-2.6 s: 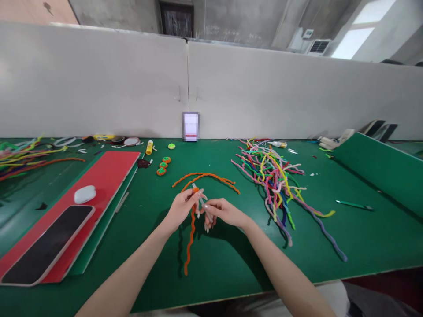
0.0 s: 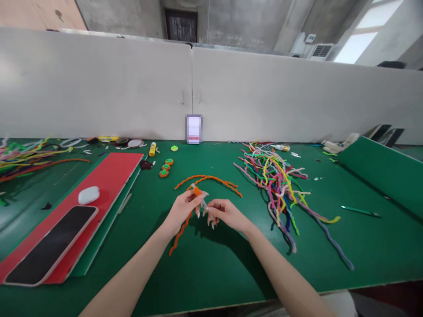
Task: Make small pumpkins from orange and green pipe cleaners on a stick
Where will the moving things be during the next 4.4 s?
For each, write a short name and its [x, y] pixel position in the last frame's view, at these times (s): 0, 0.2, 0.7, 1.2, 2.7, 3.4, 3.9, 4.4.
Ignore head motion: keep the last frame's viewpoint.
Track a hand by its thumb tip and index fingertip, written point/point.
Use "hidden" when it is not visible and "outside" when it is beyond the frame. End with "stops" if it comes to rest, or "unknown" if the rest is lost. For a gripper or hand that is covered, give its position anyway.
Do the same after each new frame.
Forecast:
left hand: [204, 195]/[206, 194] [205, 196]/[204, 198] [205, 196]/[200, 202] [204, 197]/[198, 203] [206, 198]/[206, 196] [204, 195]/[200, 203] [203, 196]/[201, 203] [203, 194]/[199, 206]

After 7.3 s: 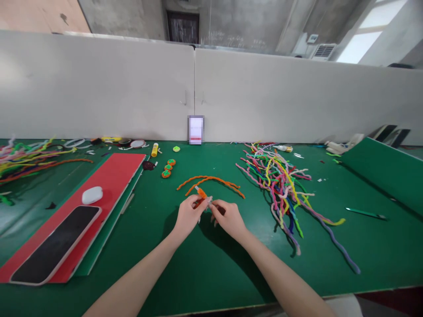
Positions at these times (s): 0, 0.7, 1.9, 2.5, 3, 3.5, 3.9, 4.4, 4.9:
orange pipe cleaner: [202, 193] [201, 194] [199, 195] [198, 190] [198, 193] [198, 194] [197, 192] [187, 189] [193, 189]
translucent white stick: [210, 202] [210, 201] [207, 202] [205, 201] [207, 203] [208, 202] [205, 202] [194, 197] [201, 195]
left hand: [209, 199]/[208, 203] [209, 199]/[208, 204] [206, 198]/[209, 198] [204, 194]/[206, 203] [207, 196]/[207, 199] [208, 196]/[206, 202] [206, 196]/[204, 200] [196, 190]/[195, 198] [202, 192]/[200, 196]
right hand: [211, 205]/[208, 209] [211, 206]/[210, 210] [212, 207]/[211, 208] [209, 204]/[204, 210] [209, 205]/[208, 210] [210, 205]/[209, 208] [209, 200]/[205, 205] [196, 191]/[199, 208] [203, 190]/[204, 205]

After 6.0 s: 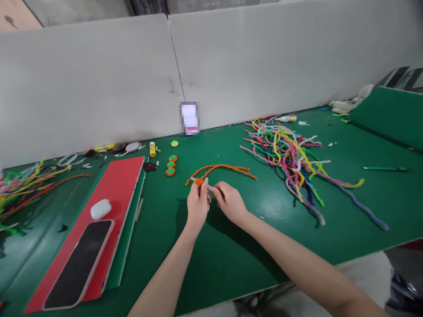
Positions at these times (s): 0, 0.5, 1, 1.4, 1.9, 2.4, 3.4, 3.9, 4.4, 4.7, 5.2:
right hand: [213, 188]/[215, 197] [213, 185]/[215, 200] [214, 187]/[215, 197] [214, 186]/[214, 192] [215, 186]/[213, 188] [216, 183]/[216, 195] [217, 184]/[215, 189] [217, 184]/[214, 185] [216, 187]/[213, 186] [214, 190]/[208, 188] [210, 192]/[209, 195]

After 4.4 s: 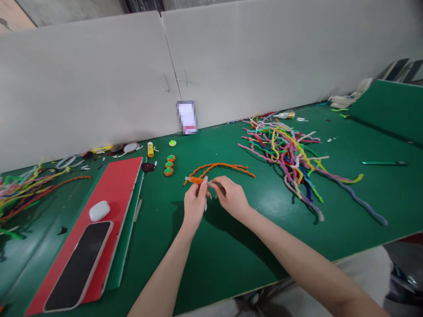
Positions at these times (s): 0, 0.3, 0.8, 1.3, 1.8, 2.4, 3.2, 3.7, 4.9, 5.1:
translucent white stick: [208, 183] [204, 185] [202, 187] [204, 187] [204, 186] [205, 188] stops
left hand: [208, 181]/[209, 189] [202, 181]/[204, 193] [198, 180]/[202, 192] [201, 181]/[204, 192] [202, 182]/[202, 196] [208, 184]/[206, 194] [204, 184]/[205, 193] [203, 185]/[204, 195] [208, 185]/[205, 197] [211, 183]/[207, 194]
right hand: [214, 185]/[211, 185] [211, 189]/[206, 187] [207, 191]/[207, 194] [208, 191]/[210, 201] [210, 192]/[210, 197] [209, 189]/[212, 201] [207, 190]/[214, 200] [207, 190]/[210, 198] [206, 194]/[213, 205] [206, 192]/[213, 204]

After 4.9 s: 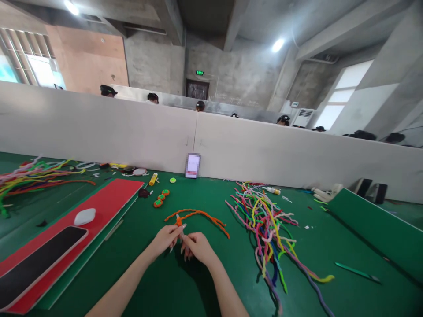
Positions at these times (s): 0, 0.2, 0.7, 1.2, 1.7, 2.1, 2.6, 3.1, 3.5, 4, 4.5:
orange pipe cleaner: [179, 223] [183, 221] [182, 222] [180, 223] [182, 222] [180, 220] [191, 235] [190, 233] [191, 232] [188, 235] [185, 234]
translucent white stick: [182, 233] [183, 232] [182, 234] [181, 235] [182, 235] [184, 232] [194, 252] [186, 251] [186, 253] [183, 255] [183, 234]
left hand: [186, 227]/[180, 238] [189, 225]/[182, 236] [188, 226]/[179, 239] [186, 228]/[174, 238] [184, 228]/[177, 239] [187, 224]/[180, 236] [197, 243]/[191, 252] [195, 239]/[189, 255] [195, 236]/[191, 253] [193, 240]/[187, 255] [179, 235]/[181, 237]
right hand: [181, 234]/[183, 251] [182, 233]/[184, 250] [182, 238]/[184, 252] [182, 240]/[184, 253] [181, 242]/[184, 252] [186, 235]/[187, 245] [191, 226]/[188, 232] [193, 224]/[187, 226] [193, 221]/[188, 232] [190, 227]/[185, 237] [188, 226]/[187, 232]

